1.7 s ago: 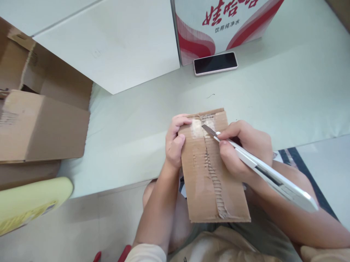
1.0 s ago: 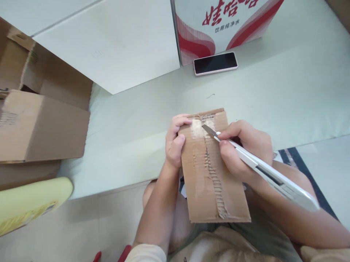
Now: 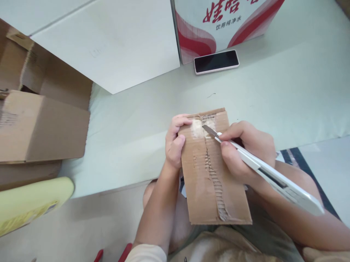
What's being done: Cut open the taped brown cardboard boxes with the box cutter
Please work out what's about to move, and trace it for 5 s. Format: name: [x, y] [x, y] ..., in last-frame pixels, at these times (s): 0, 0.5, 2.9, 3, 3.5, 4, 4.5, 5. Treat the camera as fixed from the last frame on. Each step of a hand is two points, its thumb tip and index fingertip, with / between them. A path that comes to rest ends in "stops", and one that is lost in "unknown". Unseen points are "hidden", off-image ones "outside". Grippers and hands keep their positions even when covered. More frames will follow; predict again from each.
white box cutter: [267, 174] [267, 173] [247, 136] [261, 137] [289, 133] [254, 131] [259, 132] [262, 142]
small brown cardboard box with long torn seam: [215, 169] [215, 169] [203, 134] [205, 134] [212, 132] [206, 133] [208, 132] [215, 131]
left hand: [184, 136]/[192, 125] [184, 137]/[192, 125] [166, 116]/[175, 117] [174, 118]/[175, 117] [173, 118]/[177, 121] unknown
right hand: [223, 143]/[221, 145] [222, 143]/[221, 146] [225, 130]/[245, 121] [238, 126]/[254, 121] [251, 120]/[273, 114] [232, 123]/[245, 118] [234, 123]/[239, 121] [235, 140]/[240, 126]

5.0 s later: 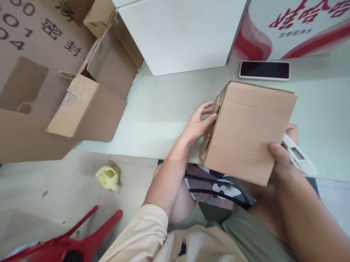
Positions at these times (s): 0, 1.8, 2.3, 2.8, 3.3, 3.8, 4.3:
white box cutter: [296, 153] hidden [298, 221] [323, 189] [259, 142] [262, 138] [257, 135]
small brown cardboard box with long torn seam: [246, 131] [244, 139] [236, 126] [202, 115] [206, 109] [212, 111] [210, 111]
left hand: [218, 113]/[214, 104] [227, 140]/[213, 107] [231, 137]/[222, 111] [174, 104]/[161, 91] [182, 112]/[176, 104] [199, 130]/[198, 113] [216, 141]/[209, 124]
right hand: [268, 143]/[275, 134] [293, 250]/[289, 203] [253, 161]/[253, 139] [312, 155]/[297, 137] [245, 130]/[250, 126] [236, 130]/[258, 126] [236, 131]/[255, 125]

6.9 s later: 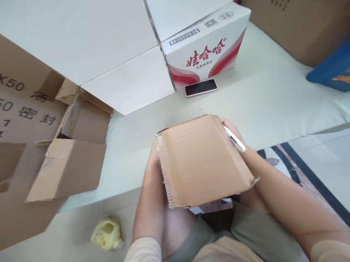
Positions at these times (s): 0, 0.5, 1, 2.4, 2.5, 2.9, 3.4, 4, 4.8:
white box cutter: [234, 139] [240, 133] [246, 126] outside [336, 104] [219, 86] [79, 172] [111, 171] [200, 123]
small brown cardboard box with long torn seam: [203, 162] [189, 148] [176, 136] [347, 35] [319, 32] [246, 22] stops
small brown cardboard box with tabbed flaps: [68, 169] [68, 169] [68, 169] [68, 169] [68, 169] [68, 169] [68, 169] [95, 171] [174, 155]

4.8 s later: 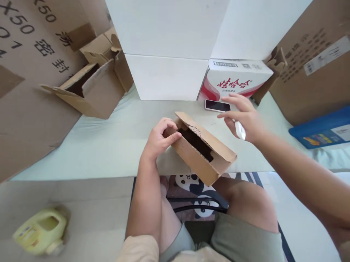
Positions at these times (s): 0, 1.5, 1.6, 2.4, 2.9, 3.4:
white box cutter: [240, 130] [231, 156] [230, 160] [258, 158] [263, 163] [257, 166]
small brown cardboard box with tabbed flaps: [202, 149] [179, 129] [182, 129] [217, 130] stops
left hand: [185, 132]/[177, 133] [150, 123]/[149, 121] unknown
right hand: [225, 120]/[221, 122] [222, 145]/[217, 142] [217, 153]/[216, 148] [252, 154]/[240, 141] [238, 148]/[238, 149] [234, 148]/[237, 150]

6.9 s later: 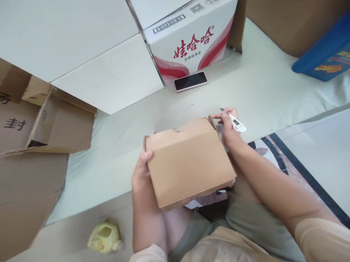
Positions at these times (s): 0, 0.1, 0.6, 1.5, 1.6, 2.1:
white box cutter: [234, 121] [234, 120] [222, 129] [212, 128] [216, 127] [224, 138]
small brown cardboard box with tabbed flaps: [190, 163] [182, 160] [167, 133] [177, 138] [177, 137] [166, 121]
left hand: [150, 148]/[153, 139] [140, 147]/[145, 144] [129, 141]/[137, 139] [144, 141]/[144, 140] [141, 141]/[142, 144] [131, 139]/[140, 135]
right hand: [221, 112]/[224, 114] [219, 113]/[224, 113] [203, 127]/[214, 116] [208, 127]/[211, 117] [207, 125]/[214, 116] [207, 129]/[218, 123]

